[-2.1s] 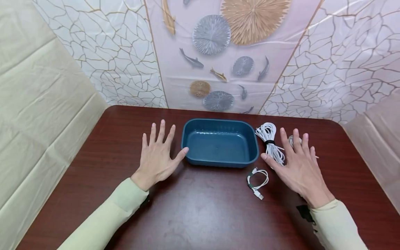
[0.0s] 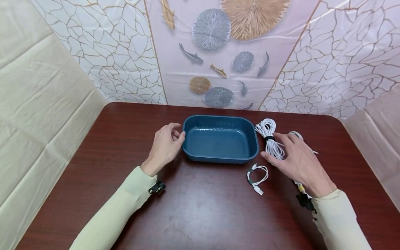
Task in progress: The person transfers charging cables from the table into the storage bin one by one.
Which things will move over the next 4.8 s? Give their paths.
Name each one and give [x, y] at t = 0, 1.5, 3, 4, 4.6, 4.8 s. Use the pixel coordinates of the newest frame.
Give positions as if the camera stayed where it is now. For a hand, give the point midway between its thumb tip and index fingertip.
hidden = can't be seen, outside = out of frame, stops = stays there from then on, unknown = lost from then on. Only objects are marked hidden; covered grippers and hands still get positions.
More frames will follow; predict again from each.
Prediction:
right hand: [271, 144] [269, 151] [260, 169] [260, 175] stops

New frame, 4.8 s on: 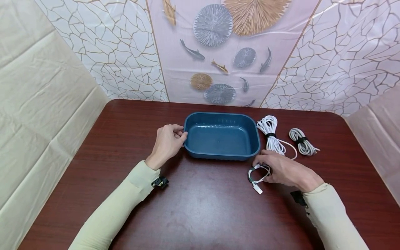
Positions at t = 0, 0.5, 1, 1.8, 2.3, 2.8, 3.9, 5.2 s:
right hand: [263, 174] [263, 175] [260, 175] [261, 172] [261, 172] [262, 172] [264, 166] [262, 161]

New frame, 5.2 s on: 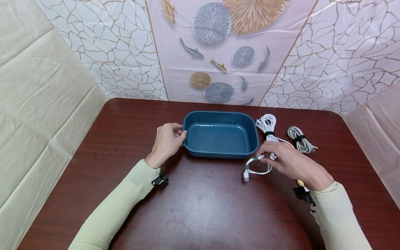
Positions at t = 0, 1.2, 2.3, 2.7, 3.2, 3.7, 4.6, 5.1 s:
small coiled white USB cable: [258, 166] [255, 160] [250, 147] [247, 142] [244, 137] [243, 134] [239, 135] [238, 136]
right hand: [261, 159] [259, 154] [257, 141] [254, 135] [252, 130] [250, 127] [246, 127] [244, 129]

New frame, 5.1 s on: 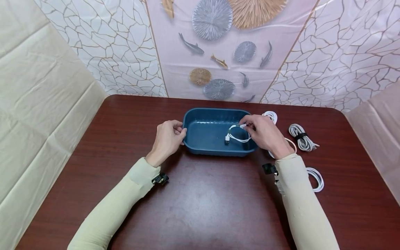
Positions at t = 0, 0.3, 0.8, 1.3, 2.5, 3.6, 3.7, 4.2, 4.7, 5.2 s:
right hand: [245, 126] [246, 127] [246, 129] [245, 130] [245, 128] [246, 128] [247, 128] [250, 127] [254, 124] [258, 121]

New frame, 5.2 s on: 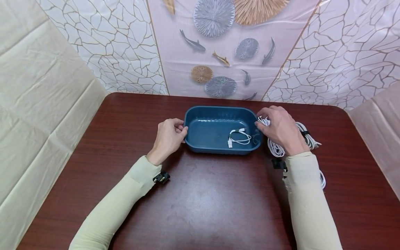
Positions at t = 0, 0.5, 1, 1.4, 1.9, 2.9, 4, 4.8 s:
right hand: [260, 120] [265, 118] [271, 116] [275, 117] [277, 121] [278, 123] [275, 133] [276, 134]

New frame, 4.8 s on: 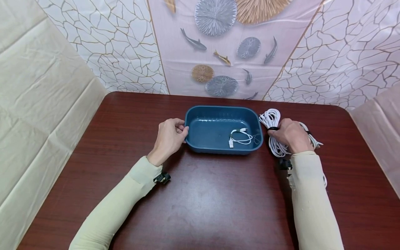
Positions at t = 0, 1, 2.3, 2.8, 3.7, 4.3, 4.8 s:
large white cable bundle with black strap: [274, 129] [274, 129] [277, 127] [277, 125] [279, 123] [281, 121] [282, 120]
right hand: [277, 134] [279, 131] [280, 132] [280, 131] [281, 129] [283, 125] [284, 122]

